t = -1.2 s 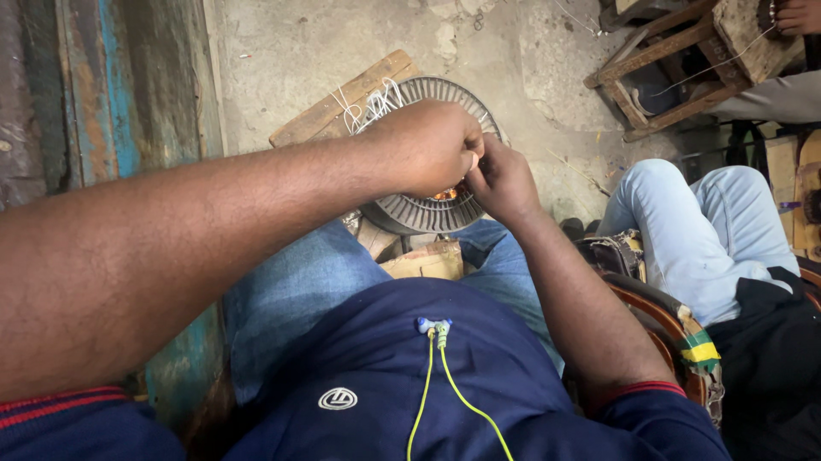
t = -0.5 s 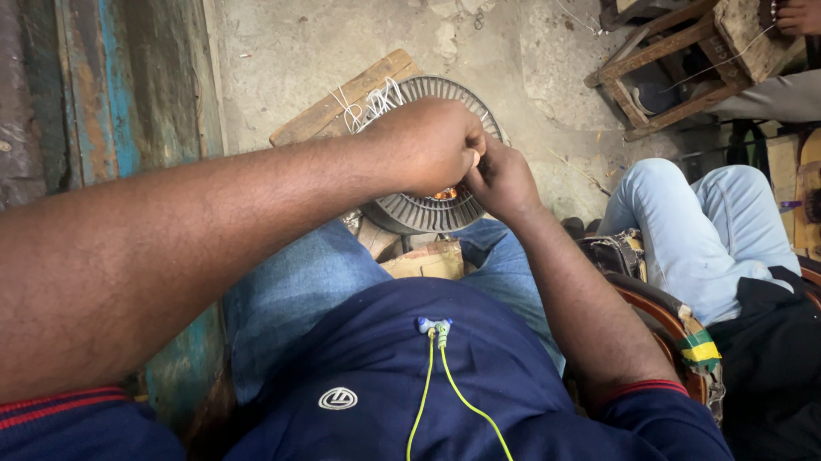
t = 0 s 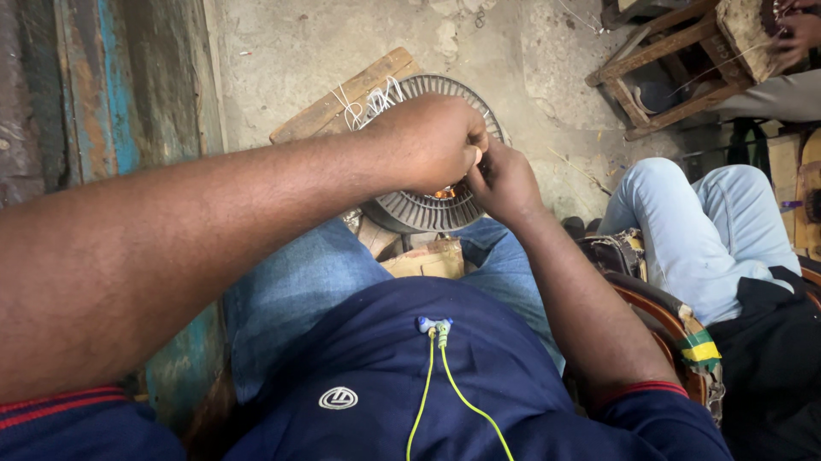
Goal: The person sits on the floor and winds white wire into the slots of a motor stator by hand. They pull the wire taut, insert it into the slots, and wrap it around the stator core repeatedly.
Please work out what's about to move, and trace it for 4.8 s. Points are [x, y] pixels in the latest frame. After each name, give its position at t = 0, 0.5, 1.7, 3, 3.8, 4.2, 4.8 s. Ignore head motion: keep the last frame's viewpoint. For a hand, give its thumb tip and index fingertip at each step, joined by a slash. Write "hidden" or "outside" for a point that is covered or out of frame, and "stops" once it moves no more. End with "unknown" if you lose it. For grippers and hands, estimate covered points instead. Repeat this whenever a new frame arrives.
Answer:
right hand: [466, 161]/[468, 147] [466, 171]/[472, 156] [468, 170]/[476, 164] [461, 157]/[461, 144] [465, 170]/[464, 155] [462, 169]/[460, 161] [459, 169]/[461, 162]

